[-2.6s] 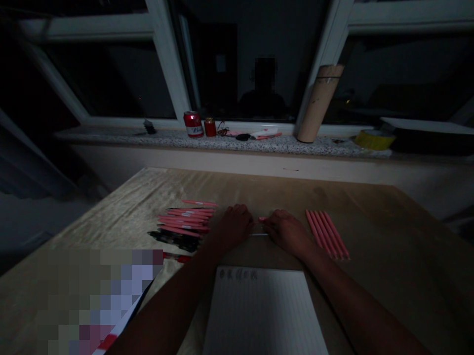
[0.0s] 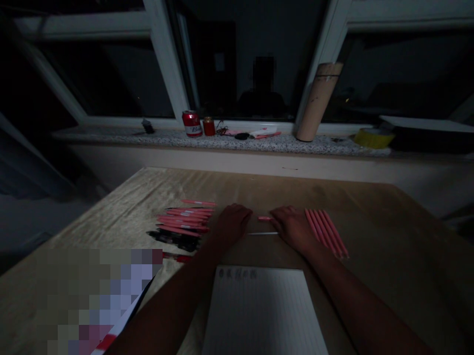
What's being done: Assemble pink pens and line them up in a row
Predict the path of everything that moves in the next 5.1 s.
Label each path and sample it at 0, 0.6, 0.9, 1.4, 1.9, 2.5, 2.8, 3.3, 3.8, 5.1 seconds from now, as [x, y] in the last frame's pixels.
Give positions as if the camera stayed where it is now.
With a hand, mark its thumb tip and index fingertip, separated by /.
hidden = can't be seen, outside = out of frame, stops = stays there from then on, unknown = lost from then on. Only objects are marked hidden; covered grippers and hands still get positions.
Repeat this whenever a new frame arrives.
pink pen front barrel: [266, 218] [266, 216] [263, 216] [262, 218] [261, 215] [262, 216] [254, 213] [249, 211] [250, 212] [266, 225]
white pen refill: [262, 233] [262, 233] [262, 233] [262, 233] [262, 233] [262, 233] [262, 233] [260, 231] [266, 217] [284, 209]
left hand: [251, 216]/[252, 216] [250, 216]/[251, 217] [252, 217]/[253, 216] [254, 218]/[257, 213] [253, 216]/[255, 209] [263, 227]/[260, 218] [258, 219]/[257, 220] [253, 215]/[252, 222] [255, 217]/[252, 224] [268, 231]/[266, 230]
right hand: [274, 220]/[270, 215] [275, 222]/[271, 218] [274, 223]/[269, 219] [272, 224]/[267, 221] [273, 223]/[268, 219] [270, 228]/[266, 218] [267, 232]/[263, 223] [269, 232]/[268, 233] [278, 225]/[265, 218] [277, 220]/[275, 216]

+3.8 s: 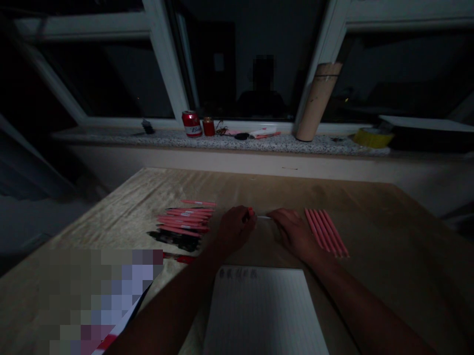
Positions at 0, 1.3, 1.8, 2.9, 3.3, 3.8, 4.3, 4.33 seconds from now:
pink pen front barrel: [250, 212] [266, 225] [265, 226] [265, 224] [270, 223] stops
white pen refill: [266, 217] [284, 209] [282, 209] [270, 213] [278, 213] [274, 209] [271, 213] [271, 213]
left hand: [255, 218]/[252, 224] [268, 231]/[266, 230] [269, 233]/[267, 229] [266, 232]/[265, 225] [263, 228]/[265, 221] [252, 220]/[251, 215] stops
right hand: [278, 225]/[265, 218] [277, 220]/[275, 216] [276, 221]/[275, 216] [269, 225]/[266, 223] [276, 221]/[273, 219] stops

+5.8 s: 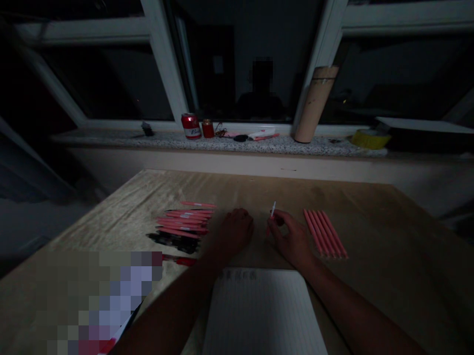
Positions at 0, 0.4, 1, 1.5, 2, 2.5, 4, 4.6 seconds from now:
white pen refill: [273, 210] [272, 210] [270, 210] [270, 211] [270, 210] [270, 210] [263, 213] [267, 212]
left hand: [252, 225]/[251, 224] [252, 225]/[250, 225] [250, 224]/[251, 223] [249, 224]/[247, 223] [247, 224]/[243, 224] [240, 223]/[239, 223] [261, 195]/[256, 185] [255, 200]/[250, 194]
right hand: [274, 222]/[270, 216] [274, 223]/[270, 216] [272, 224]/[269, 218] [272, 225]/[268, 218] [272, 224]/[269, 219] [272, 224]/[268, 218] [268, 229]/[263, 224] [270, 227]/[265, 220]

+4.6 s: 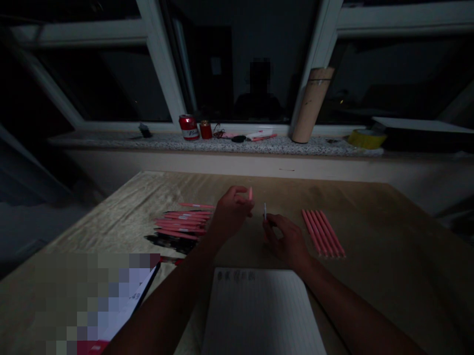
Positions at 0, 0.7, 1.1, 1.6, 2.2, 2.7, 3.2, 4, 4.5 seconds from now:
left hand: [253, 201]/[248, 194] [247, 221]/[241, 221] [244, 222]/[243, 222] [247, 232]/[243, 227] [251, 208]/[250, 219] [253, 195]/[255, 202] [259, 196]/[255, 196] [268, 205]/[265, 204] [268, 206]/[264, 208]

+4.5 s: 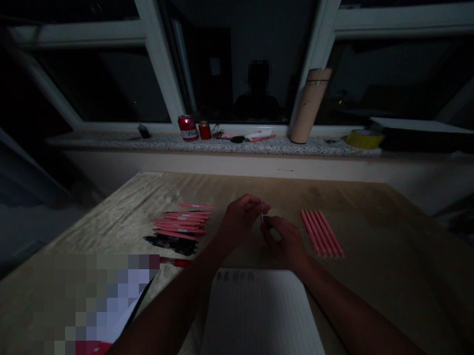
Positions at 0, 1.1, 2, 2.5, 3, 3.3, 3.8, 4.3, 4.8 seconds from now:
pink pen rear barrel: hidden hidden hidden [252, 202] [251, 201] [252, 200] [247, 194] [245, 189] [252, 192]
left hand: [267, 206]/[263, 208] [259, 224]/[267, 220] [240, 222]/[236, 223] [251, 206]/[253, 203] [254, 204]/[258, 198] [257, 202]/[257, 194] [257, 196]/[246, 184] [251, 187]/[245, 178] [257, 195]/[255, 185]

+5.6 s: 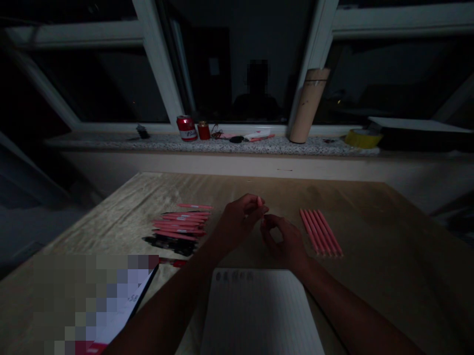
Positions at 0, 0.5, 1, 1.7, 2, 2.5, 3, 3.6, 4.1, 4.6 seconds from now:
left hand: [266, 209]/[265, 210] [269, 215]/[266, 217] [266, 215]/[265, 215] [266, 216]/[266, 217] [264, 216]/[264, 217] [264, 220]/[266, 218] [265, 226]/[265, 221] [267, 225]/[266, 224] [263, 219]/[262, 214] [264, 217]/[261, 214]
right hand: [266, 230]/[263, 222] [266, 230]/[266, 223] [266, 231]/[265, 223] [266, 232]/[265, 222] [265, 231]/[265, 222] [266, 232]/[268, 229] [265, 232]/[275, 240] [265, 232]/[276, 242] [261, 232]/[262, 224] [262, 231]/[262, 230]

